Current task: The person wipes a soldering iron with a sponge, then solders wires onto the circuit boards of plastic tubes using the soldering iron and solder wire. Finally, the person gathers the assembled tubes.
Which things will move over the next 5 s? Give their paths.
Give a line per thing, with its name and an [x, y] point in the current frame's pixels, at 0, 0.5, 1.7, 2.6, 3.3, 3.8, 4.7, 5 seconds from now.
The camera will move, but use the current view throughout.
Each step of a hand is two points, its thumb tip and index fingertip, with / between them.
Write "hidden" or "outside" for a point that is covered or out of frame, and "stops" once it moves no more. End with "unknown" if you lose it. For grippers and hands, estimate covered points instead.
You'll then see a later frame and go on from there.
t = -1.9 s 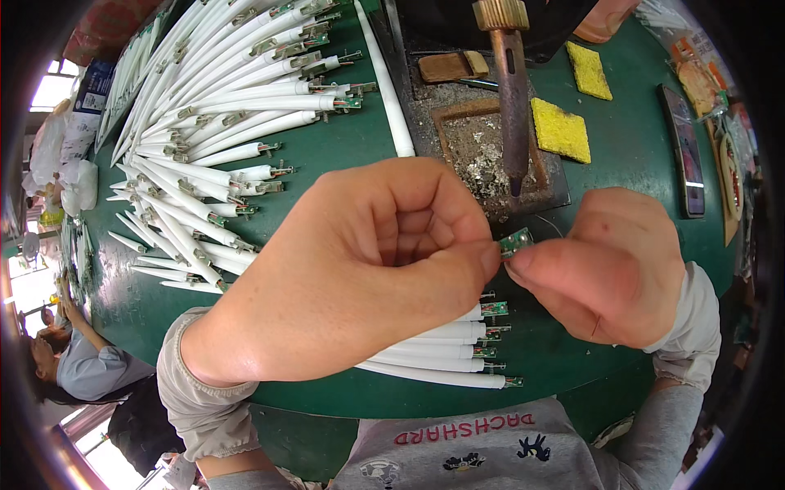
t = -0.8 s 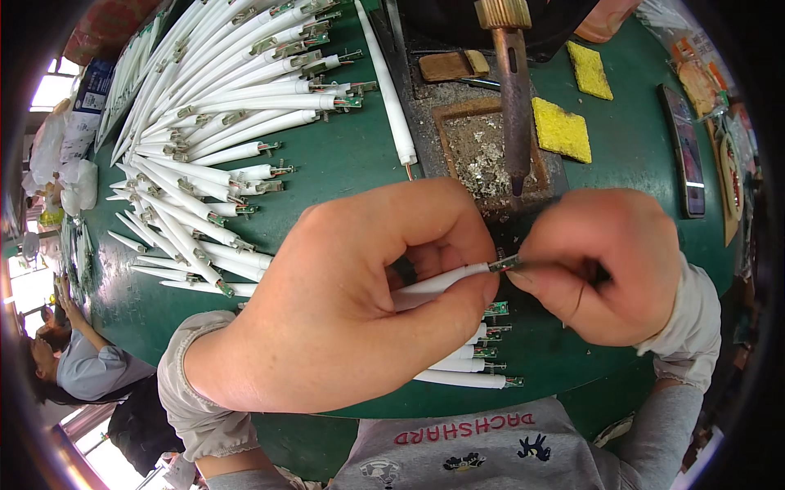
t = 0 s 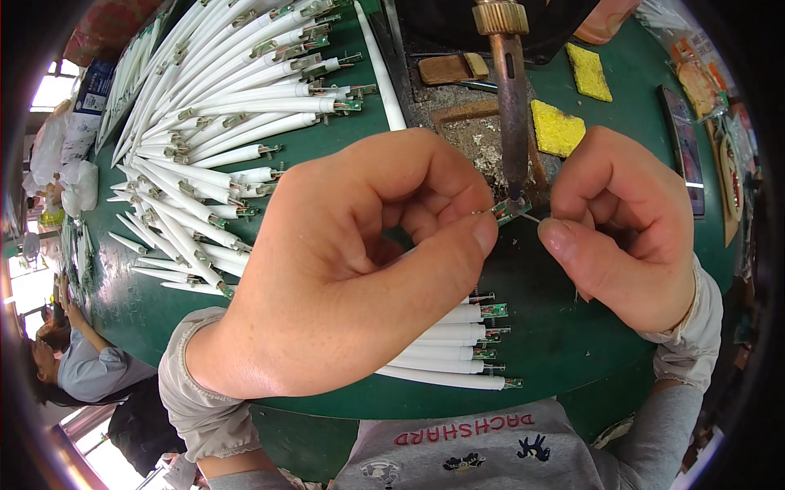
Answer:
white plastic tube with circuit board: [498, 213] [513, 247] hidden hidden hidden hidden hidden hidden
white plastic tube with circuit board: [276, 105] [276, 105] [295, 99] [426, 292] [426, 290] [437, 264] [499, 215] [500, 212]
thin solder wire: [535, 219] [542, 248] [516, 237] [553, 237] [551, 236] [595, 280] [523, 226] [529, 216]
left hand: [479, 235]/[467, 209] [490, 262]/[483, 241] [317, 116]/[324, 96] [449, 302]/[457, 263] [456, 304]/[459, 268] [457, 281]/[457, 248] [484, 226]/[469, 203] [488, 218]/[471, 194]
right hand: [549, 252]/[572, 229] [553, 271]/[575, 244] [537, 244]/[557, 238] [527, 288]/[527, 250] [526, 292]/[526, 255] [533, 277]/[536, 237] [543, 245]/[538, 238] [545, 238]/[537, 232]

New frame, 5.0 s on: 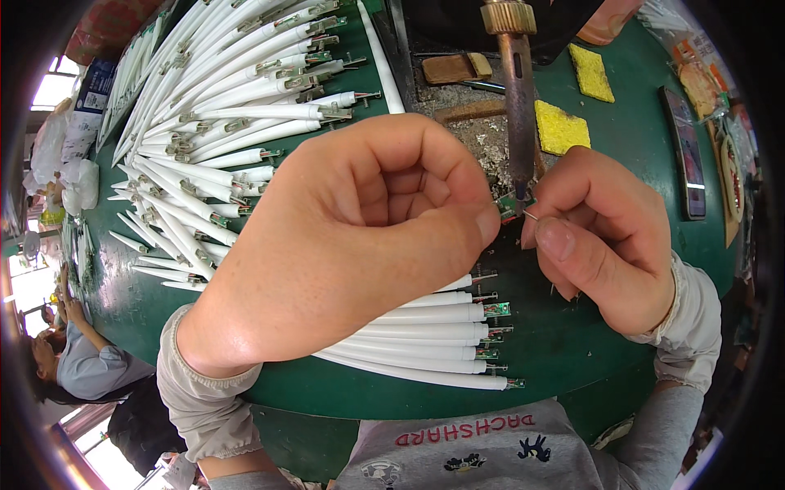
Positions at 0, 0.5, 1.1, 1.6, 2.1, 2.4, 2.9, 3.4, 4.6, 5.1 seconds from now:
white plastic tube with circuit board: [504, 209] [490, 207] [508, 270] [485, 263] [423, 279] [415, 249] [409, 244] [417, 246] [412, 250] [427, 249]
thin solder wire: [531, 216] [520, 229] [563, 226] [545, 218] [586, 300] [526, 261] [530, 225] [536, 217] [531, 214] [547, 212]
left hand: [490, 217]/[473, 193] [471, 220]/[457, 203] [486, 294]/[485, 256] [487, 296]/[487, 250] [460, 294]/[463, 267] [458, 253]/[456, 229] [458, 244]/[456, 218] [466, 253]/[463, 222] [468, 250]/[461, 225] [483, 247]/[479, 227]
right hand: [547, 238]/[539, 231] [539, 252]/[545, 228] [554, 295]/[542, 281] [532, 267]/[547, 264] [526, 287]/[549, 249] [554, 330]/[555, 280] [558, 246]/[563, 252] [557, 239]/[558, 236] [546, 233]/[555, 237] [565, 229]/[563, 231]

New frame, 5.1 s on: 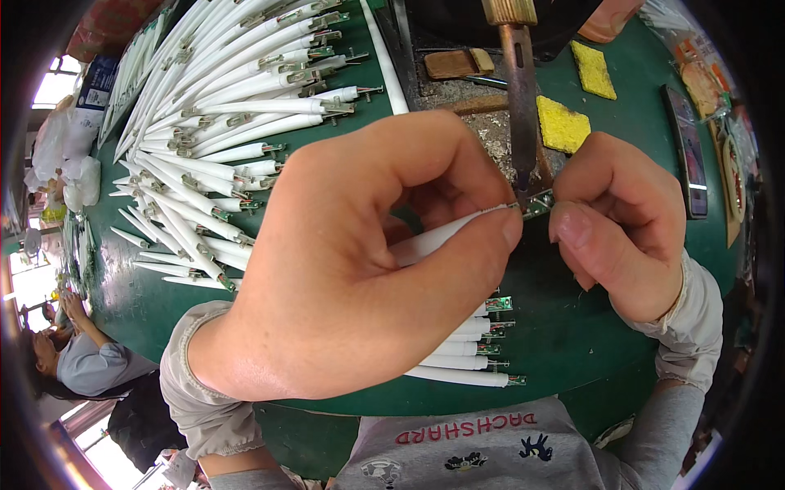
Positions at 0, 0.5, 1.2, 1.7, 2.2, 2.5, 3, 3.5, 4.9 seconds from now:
white plastic tube with circuit board: [429, 241] [416, 247] [423, 263] hidden hidden hidden hidden hidden hidden
white plastic tube with circuit board: [269, 107] [269, 107] [269, 107] [269, 107] [330, 119] [391, 182] [441, 281] [416, 314] [432, 293]
thin solder wire: [548, 206] [547, 204] [542, 201] [529, 216] [513, 245] [521, 250] [533, 244] [537, 262] [566, 216]
left hand: [485, 239]/[481, 219] [468, 250]/[462, 226] [457, 272]/[457, 235] [381, 229]/[393, 192] [337, 147]/[352, 123] [376, 217]/[408, 181] [412, 295]/[436, 256] [451, 317]/[459, 278] [474, 304]/[477, 272]
right hand: [566, 222]/[564, 225] [567, 216]/[566, 224] [563, 215]/[563, 222] [544, 224]/[552, 231] [525, 260]/[543, 259] [526, 271]/[547, 266] [524, 276]/[537, 258] [521, 297]/[522, 275] [547, 303]/[549, 291]

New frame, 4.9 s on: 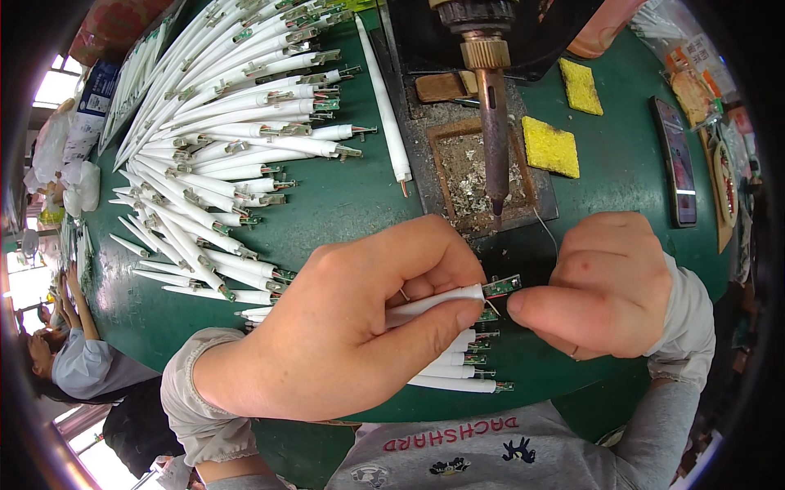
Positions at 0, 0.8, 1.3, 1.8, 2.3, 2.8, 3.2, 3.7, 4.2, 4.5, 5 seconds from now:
white plastic tube with circuit board: [417, 307] [421, 301] [415, 282] [415, 288] [411, 274] [406, 262] [403, 262] [405, 268] [415, 285] [415, 285] [420, 250]
thin solder wire: [548, 233] [534, 234] [558, 240] [548, 241] [538, 241] [516, 230] [513, 232] [520, 221] [530, 208] [514, 231] [525, 289]
left hand: [459, 316]/[463, 286] [455, 307]/[455, 292] [448, 287]/[448, 267] [447, 295]/[442, 276] [458, 278]/[449, 262] [462, 261]/[452, 243] [466, 262]/[456, 243] [454, 269]/[446, 253] [457, 293]/[452, 272] [455, 293]/[450, 273] [466, 257]/[455, 235]
right hand: [531, 315]/[531, 304] [506, 291]/[518, 276] [537, 275]/[548, 254] [525, 279]/[528, 266] [545, 252]/[551, 248] [540, 249]/[546, 247] [535, 249]/[543, 243] [515, 275]/[535, 254] [517, 283]/[527, 272] [514, 291]/[529, 240] [538, 268]/[535, 274]

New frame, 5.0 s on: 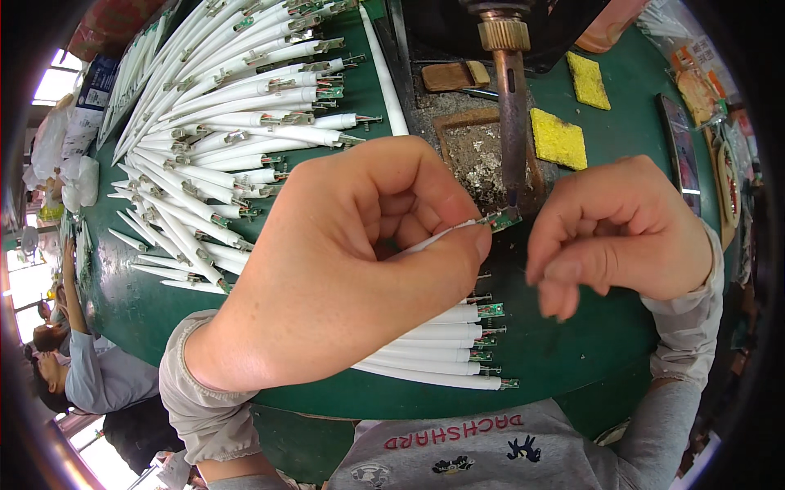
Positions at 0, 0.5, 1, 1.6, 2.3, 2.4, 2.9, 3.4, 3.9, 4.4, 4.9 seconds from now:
white plastic tube with circuit board: [427, 243] [429, 234] [422, 232] [412, 293] [416, 296] [418, 297] [502, 333] hidden hidden hidden hidden
white plastic tube with circuit board: [287, 132] [287, 132] [287, 132] [287, 132] [287, 132] [287, 132] [287, 132] [300, 133] [454, 280] [429, 286] [415, 252]
thin solder wire: [535, 284] [521, 213] [522, 213] [558, 245] [568, 254] [568, 256] [551, 271] [558, 294] [549, 241] [566, 250] [527, 239]
left hand: [474, 250]/[463, 228] [484, 232]/[460, 211] [479, 231]/[455, 209] [459, 306]/[448, 274] [451, 312]/[454, 286] [454, 313]/[457, 288] [465, 345]/[478, 327] [309, 158]/[314, 138] [423, 290]/[452, 262] [462, 295]/[460, 275] [447, 265]/[442, 247]
right hand: [548, 262]/[544, 269] [529, 227]/[523, 262] [526, 220]/[525, 261] [535, 296]/[534, 252] [532, 294]/[531, 269] [532, 292]/[531, 271] [568, 275]/[542, 237] [542, 255]/[527, 271] [529, 287]/[524, 262] [533, 289]/[528, 251] [551, 254]/[563, 259]

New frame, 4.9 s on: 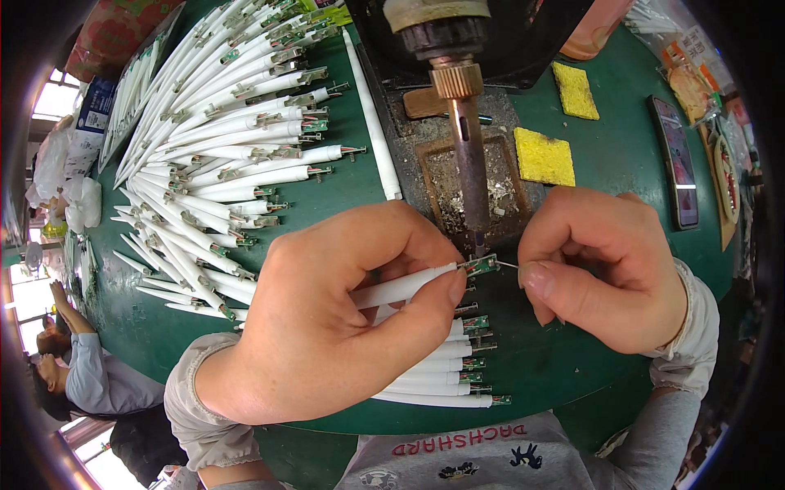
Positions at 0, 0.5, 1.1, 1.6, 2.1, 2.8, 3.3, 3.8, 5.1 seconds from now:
white plastic tube with circuit board: [392, 289] [385, 282] [380, 276] [381, 277] [377, 275] [381, 292] [385, 290] [430, 327] hidden
thin solder wire: [510, 265] [504, 254] [505, 255] [503, 251] [504, 252] [512, 267] [517, 249] [529, 210] [503, 207]
bunch of white plastic tubes: [434, 366] [434, 366] [434, 366] [434, 366] [434, 366] [434, 366] [434, 366] [434, 366] [355, 406]
left hand: [432, 292]/[428, 275] [437, 286]/[422, 266] [433, 280]/[428, 261] [439, 274]/[428, 252] [437, 273]/[425, 253] [433, 297]/[428, 278] [434, 302]/[428, 281] [446, 336]/[461, 300] [374, 468]/[390, 390]
right hand: [533, 280]/[547, 283] [525, 282]/[535, 274] [524, 282]/[538, 277] [521, 278]/[530, 271] [521, 278]/[530, 270] [520, 293]/[538, 279] [530, 255]/[538, 258] [539, 213]/[540, 223] [514, 219]/[515, 225]

